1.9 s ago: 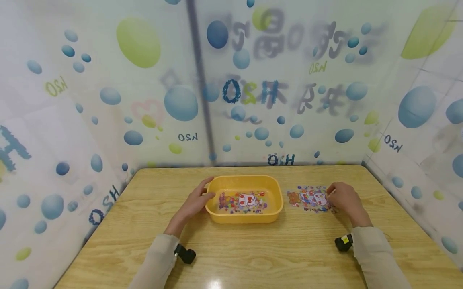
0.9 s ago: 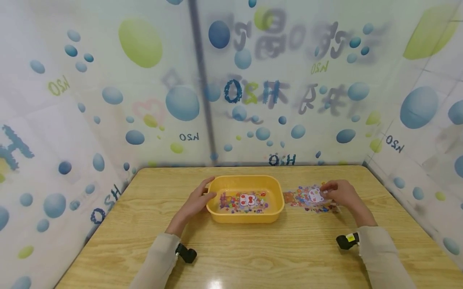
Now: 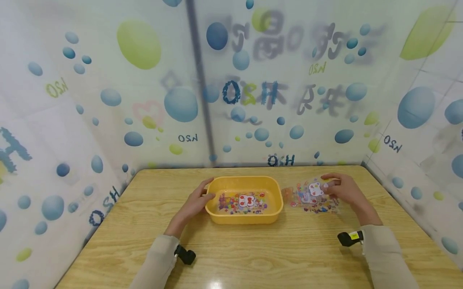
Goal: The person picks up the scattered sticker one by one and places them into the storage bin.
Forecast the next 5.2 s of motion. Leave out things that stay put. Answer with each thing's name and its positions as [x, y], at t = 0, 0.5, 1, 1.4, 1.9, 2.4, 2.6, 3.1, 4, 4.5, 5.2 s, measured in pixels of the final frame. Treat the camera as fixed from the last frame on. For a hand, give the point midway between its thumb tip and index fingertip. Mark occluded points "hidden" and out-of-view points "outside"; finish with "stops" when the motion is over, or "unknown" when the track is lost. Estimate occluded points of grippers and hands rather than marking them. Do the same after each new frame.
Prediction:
clear sticker sheet with brown bear and white cat: [306, 192] [308, 188] [309, 178] [309, 174] [308, 170] [300, 164] [296, 166] [290, 167] [278, 172] [269, 176] [255, 180]
right hand: [318, 183] [321, 179] [325, 170] [327, 166] [326, 163] [322, 159] [318, 160] [311, 161] [297, 164] [288, 168] [271, 169]

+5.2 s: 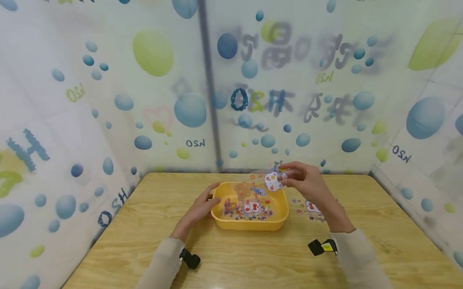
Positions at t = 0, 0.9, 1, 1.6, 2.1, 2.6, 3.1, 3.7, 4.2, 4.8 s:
clear sticker sheet with brown bear and white cat: [261, 185] [252, 181] [252, 180] [249, 187] [247, 197] [247, 204] [247, 206] stops
right hand: [277, 174] [270, 170] [269, 171] [262, 177] [256, 185] [256, 192] [260, 196] [256, 201] [260, 209] [258, 209]

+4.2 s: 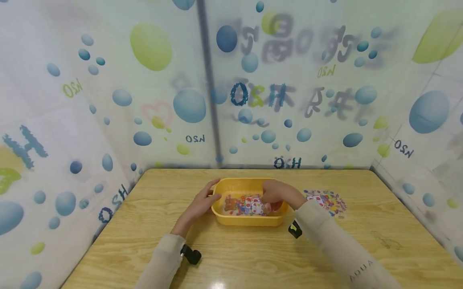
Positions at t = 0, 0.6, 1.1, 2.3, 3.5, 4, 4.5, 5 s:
right hand: [261, 205] [259, 205] [261, 203] [310, 193] [327, 205] stops

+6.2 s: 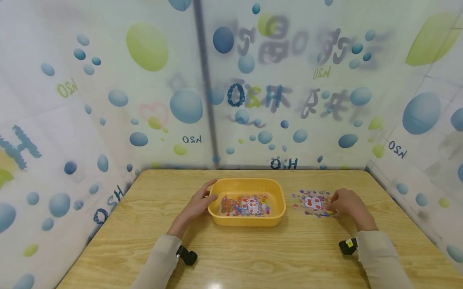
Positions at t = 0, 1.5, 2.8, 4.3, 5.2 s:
clear sticker sheet with red-bowed white cat: [316, 202] [316, 199] [321, 185] stops
right hand: [328, 206] [331, 194] [334, 177] stops

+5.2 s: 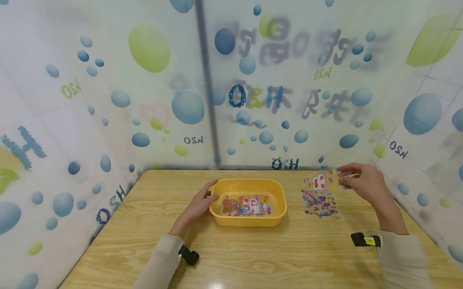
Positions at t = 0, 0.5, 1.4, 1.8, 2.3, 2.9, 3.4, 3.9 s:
clear sticker sheet with red-bowed white cat: [320, 182] [320, 182] [319, 183] [320, 183] [318, 185] [317, 186] [314, 188] [310, 190]
right hand: [334, 174] [334, 174] [333, 174] [333, 175] [331, 175] [328, 177] [325, 178] [322, 179]

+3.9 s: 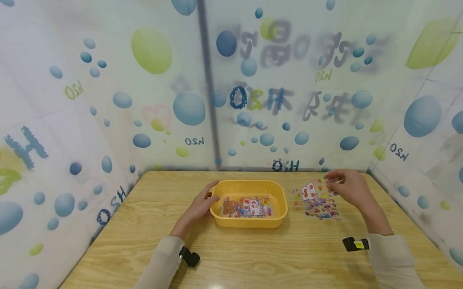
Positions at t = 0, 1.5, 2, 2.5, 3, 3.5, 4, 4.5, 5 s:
clear sticker sheet with red-bowed white cat: [311, 191] [317, 185] [323, 177] [313, 174] [269, 185] [241, 198] [246, 204] stops
right hand: [323, 181] [330, 176] [337, 169] [328, 167] [280, 176] [247, 186] [258, 197] [260, 207] [260, 208]

